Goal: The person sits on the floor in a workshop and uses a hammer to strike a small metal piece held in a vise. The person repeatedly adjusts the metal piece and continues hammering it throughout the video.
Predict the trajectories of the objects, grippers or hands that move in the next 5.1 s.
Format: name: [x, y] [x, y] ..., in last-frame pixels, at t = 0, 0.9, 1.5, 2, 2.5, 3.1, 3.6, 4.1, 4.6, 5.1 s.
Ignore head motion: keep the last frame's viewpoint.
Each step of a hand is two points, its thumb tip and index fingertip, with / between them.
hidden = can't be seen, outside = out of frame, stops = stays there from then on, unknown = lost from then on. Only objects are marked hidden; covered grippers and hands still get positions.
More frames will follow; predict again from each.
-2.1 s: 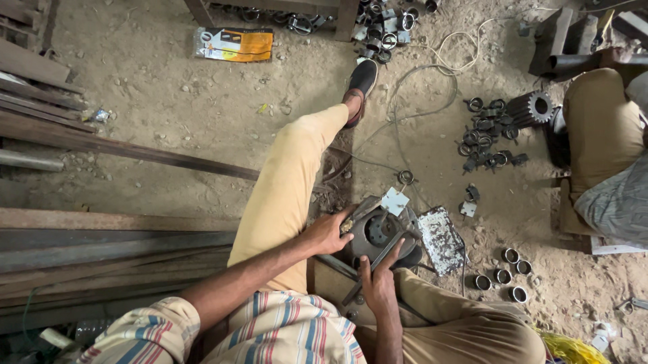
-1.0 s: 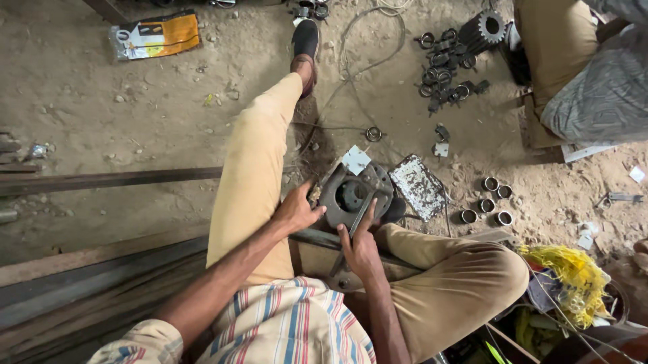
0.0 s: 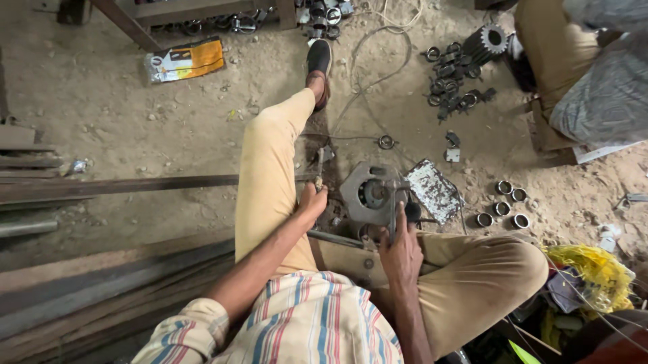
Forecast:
metal hammer: [394, 214] [388, 200] [390, 191] stops
metal pliers: [320, 172] [321, 186] [321, 181] [318, 180] [318, 179] [317, 178] [317, 178] stops
left hand: [326, 187]/[322, 192] [320, 113]/[316, 116] [320, 86]/[316, 88] [319, 88]/[315, 90] stops
right hand: [384, 231]/[404, 203] [380, 177]/[398, 165] [380, 178]/[398, 162] [380, 180]/[399, 165] [383, 181]/[399, 164] [381, 173]/[396, 156] stops

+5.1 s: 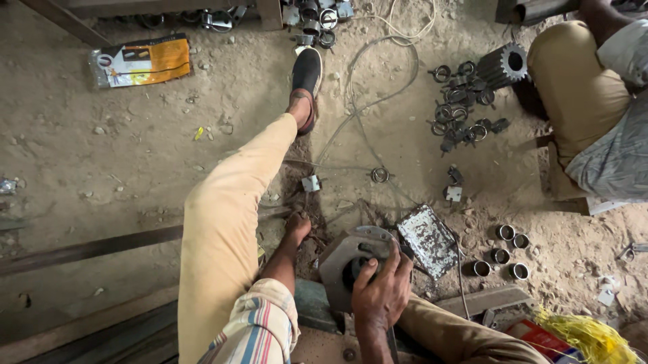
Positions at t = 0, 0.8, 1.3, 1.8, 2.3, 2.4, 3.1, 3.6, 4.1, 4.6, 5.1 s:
metal hammer: [382, 279] [384, 283] [379, 287] [370, 301] [386, 301] [401, 298] [397, 305] [377, 300] [374, 293] stops
metal pliers: [305, 205] [304, 206] [320, 194] [300, 216] [302, 262] [306, 270] [324, 284] [328, 279] [318, 276] [307, 264] [317, 259]
square metal plate piece: [311, 183] [309, 186] [334, 169] [327, 179] [341, 240] [349, 250] [366, 272] [365, 264] stops
left hand: [313, 107]/[309, 109] [316, 196]/[310, 197] [317, 213]/[310, 202] [293, 233]/[295, 211] [287, 281]/[289, 243] [286, 291]/[293, 248] [299, 301]/[311, 252] [302, 296]/[303, 245] [288, 297]/[301, 250] [281, 288]/[292, 258] [289, 282]/[299, 256]
right hand: [373, 261]/[396, 239] [376, 263]/[398, 245] [370, 260]/[395, 246] [362, 332]/[377, 308] [384, 317]/[386, 301] [394, 320]/[395, 306] [390, 326]/[389, 316] [367, 315]/[373, 318] [364, 309]/[370, 312] [364, 310]/[372, 308] [363, 311]/[368, 313]

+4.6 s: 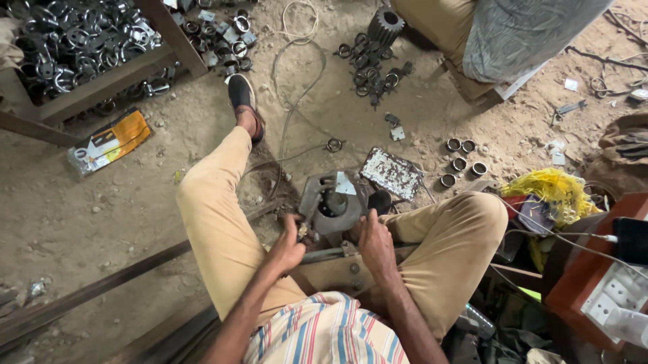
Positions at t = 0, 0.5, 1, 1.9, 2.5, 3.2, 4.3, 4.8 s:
metal hammer: [363, 204] [363, 207] [360, 206] [343, 204] [357, 201] [337, 206] [349, 209] [347, 214]
metal pliers: [310, 216] [317, 210] [319, 196] [302, 196] [308, 191] [306, 192] [316, 195] [316, 196]
square metal plate piece: [344, 183] [344, 183] [344, 183] [322, 185] [327, 186] [333, 191] stops
left hand: [298, 243]/[296, 217] [303, 236]/[303, 215] [308, 220]/[305, 194] [305, 211]/[285, 196] [310, 202]/[301, 210] [307, 208]/[299, 211] [305, 217]/[305, 201] [311, 215]/[308, 208]
right hand: [362, 219]/[368, 217] [361, 220]/[367, 223] [359, 221]/[364, 223] [350, 223]/[355, 219] [360, 221]/[363, 212] [353, 231]/[342, 204] [367, 237]/[358, 210] [362, 239]/[355, 215]

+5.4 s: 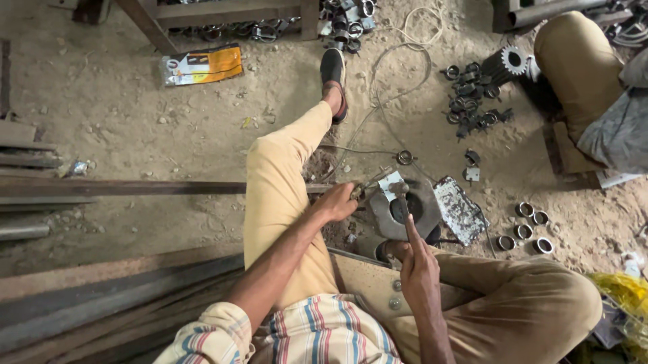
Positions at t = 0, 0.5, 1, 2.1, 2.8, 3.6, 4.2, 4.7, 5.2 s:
metal hammer: [405, 210] [405, 216] [412, 216] [412, 220] stops

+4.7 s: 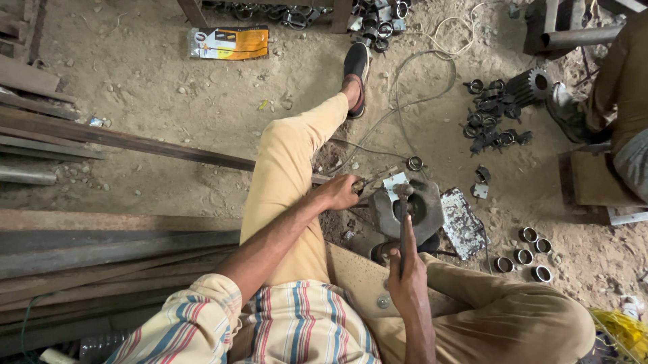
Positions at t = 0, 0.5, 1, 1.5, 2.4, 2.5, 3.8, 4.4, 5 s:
metal hammer: [404, 214] [405, 215] [404, 213] [402, 223] [403, 228] stops
right hand: [397, 251]/[410, 218] [402, 250]/[413, 217] [403, 251]/[411, 221] [404, 255]/[414, 231] [416, 258]/[440, 240] [397, 281]/[400, 259] [329, 300]/[329, 299] [313, 346]/[318, 326] [322, 336]/[327, 321]

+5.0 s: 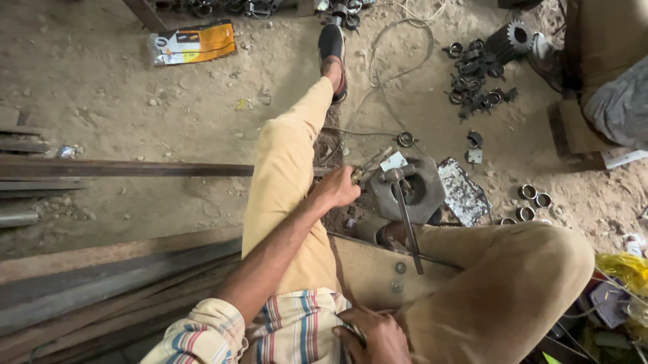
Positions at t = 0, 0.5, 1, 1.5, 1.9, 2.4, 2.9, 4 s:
metal hammer: [405, 216] [405, 216] [399, 204] [437, 194] [431, 191] [415, 191] stops
right hand: [339, 332]/[342, 316] [398, 256]/[397, 249] [402, 234]/[415, 227] [432, 222]/[426, 226] [430, 212]/[422, 223] [413, 218]/[415, 215] [411, 220]/[411, 222] [413, 219]/[409, 227]

